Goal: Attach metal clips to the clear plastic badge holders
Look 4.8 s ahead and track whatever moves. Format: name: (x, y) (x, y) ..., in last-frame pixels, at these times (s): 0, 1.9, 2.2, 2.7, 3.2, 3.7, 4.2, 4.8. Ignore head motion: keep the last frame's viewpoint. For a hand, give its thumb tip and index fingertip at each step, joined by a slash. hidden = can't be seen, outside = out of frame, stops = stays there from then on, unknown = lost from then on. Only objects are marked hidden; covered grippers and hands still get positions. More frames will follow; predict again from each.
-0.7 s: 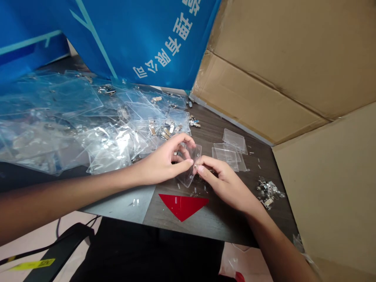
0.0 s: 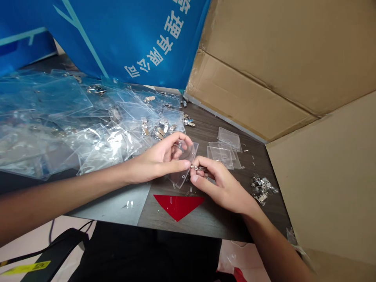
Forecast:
clear plastic badge holder: (220, 157) (220, 157) (220, 157) (220, 157) (217, 154) (219, 155) (198, 162) (188, 154)
right hand: (187, 179)/(196, 182) (245, 180)/(251, 176) (241, 187)/(236, 179) (238, 194)/(233, 188) (227, 151)/(218, 145) (221, 154)/(228, 149) (203, 164)/(205, 167) (198, 160)/(199, 167)

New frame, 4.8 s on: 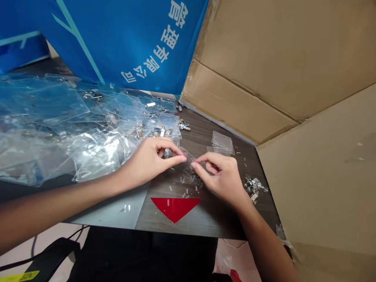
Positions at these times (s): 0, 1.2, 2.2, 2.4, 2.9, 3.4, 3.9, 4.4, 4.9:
clear plastic badge holder: (184, 157) (176, 165) (177, 173) (178, 177) (175, 173) (175, 170) (175, 170) (174, 170) (151, 126)
metal badge clip: hidden (198, 168) (188, 172) (185, 176) (189, 175) (192, 174) (193, 174) (192, 173) (165, 131)
left hand: (187, 158)/(184, 161) (174, 161)/(188, 152) (187, 165)/(184, 161) (187, 170)/(186, 165) (186, 171)/(189, 162) (187, 170)/(187, 164) (187, 170)/(186, 164) (188, 173)/(187, 166) (171, 127)/(162, 119)
right hand: (194, 162)/(195, 169) (190, 175)/(187, 162) (183, 172)/(185, 189) (180, 178)/(181, 193) (182, 179)/(189, 188) (183, 178)/(192, 187) (184, 177)/(192, 188) (186, 175)/(194, 189) (227, 157)/(225, 153)

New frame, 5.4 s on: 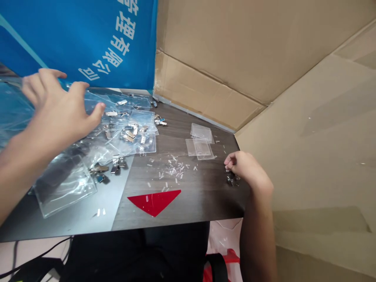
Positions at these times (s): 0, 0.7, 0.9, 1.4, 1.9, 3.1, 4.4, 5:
clear plastic badge holder: (203, 149) (203, 149) (203, 149) (203, 149) (201, 147) (167, 143) (167, 149) (163, 156)
left hand: (117, 105)/(96, 85) (135, 122)/(134, 117) (140, 133)/(144, 131) (149, 155)/(153, 159) (150, 158)/(151, 164) (156, 149)/(158, 150) (157, 156)/(158, 143) (164, 167)/(162, 144)
right hand: (230, 168)/(226, 168) (226, 164)/(224, 161) (229, 164)/(223, 161) (226, 159)/(221, 150) (207, 134)/(203, 129) (173, 136)/(169, 145) (170, 147)/(168, 153) (157, 164)/(157, 173)

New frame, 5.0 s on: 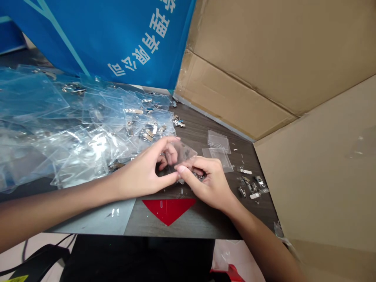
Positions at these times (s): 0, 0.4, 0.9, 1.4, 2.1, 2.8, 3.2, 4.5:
clear plastic badge holder: (182, 159) (171, 156) (166, 161) (173, 161) (173, 161) (176, 163) (178, 155) (169, 152)
metal badge clip: (200, 175) (197, 173) (188, 168) (186, 163) (183, 165) (188, 169) (187, 168) (184, 173)
left hand: (185, 171)/(182, 146) (177, 169)/(180, 127) (174, 159)/(180, 135) (178, 157)/(175, 148) (179, 156)/(177, 150) (183, 167)/(183, 156) (182, 163)/(176, 141) (183, 166)/(175, 131)
right hand: (179, 168)/(177, 178) (173, 174)/(171, 169) (179, 176)/(175, 159) (179, 166)/(176, 160) (181, 162)/(176, 178) (168, 189)/(183, 186) (173, 179)/(183, 182) (178, 180)/(172, 172)

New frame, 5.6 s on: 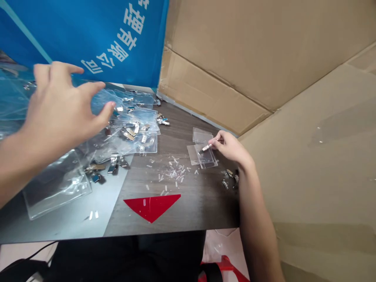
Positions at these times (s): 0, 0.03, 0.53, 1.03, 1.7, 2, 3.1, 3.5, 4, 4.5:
clear plastic badge holder: (206, 156) (206, 156) (206, 156) (202, 147) (164, 156) (164, 162) (152, 176) (160, 159) (151, 162) (152, 165)
metal badge clip: (205, 148) (206, 147) hidden hidden hidden hidden (180, 163) (177, 160) (171, 162) (160, 163)
left hand: (124, 109)/(112, 89) (124, 109)/(112, 89) (157, 174)/(166, 178) (158, 176)/(165, 182) (160, 150)/(163, 153) (160, 154)/(160, 159) (163, 151)/(157, 154) (164, 159)/(157, 135) (163, 162)/(164, 143) (162, 166)/(167, 139)
right hand: (211, 143)/(215, 143) (210, 141)/(214, 141) (209, 133)/(205, 134) (202, 136)/(202, 143) (177, 147)/(172, 149) (210, 139)/(204, 139) (152, 168)/(165, 168) (162, 158)/(164, 168) (167, 162)/(163, 156) (155, 164)/(160, 164)

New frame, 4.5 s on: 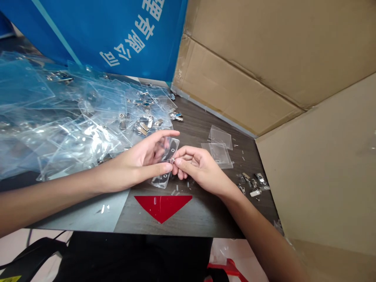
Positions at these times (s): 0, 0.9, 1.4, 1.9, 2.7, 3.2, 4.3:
clear plastic badge holder: (165, 162) (163, 166) (165, 164) (165, 161) (164, 156) (161, 153) (160, 160)
metal badge clip: (173, 161) (169, 169) (171, 166) (182, 164) (183, 162) (176, 159) (172, 169)
left hand: (176, 164)/(181, 135) (167, 165)/(181, 131) (172, 160)/(179, 145) (172, 155)/(178, 139) (175, 157)/(174, 136) (173, 154)/(172, 138) (174, 162)/(171, 148)
right hand: (169, 162)/(173, 162) (164, 178)/(170, 173) (165, 173)/(175, 171) (169, 182)/(172, 172) (168, 168)/(171, 169) (181, 154)/(177, 151) (220, 136)/(220, 131)

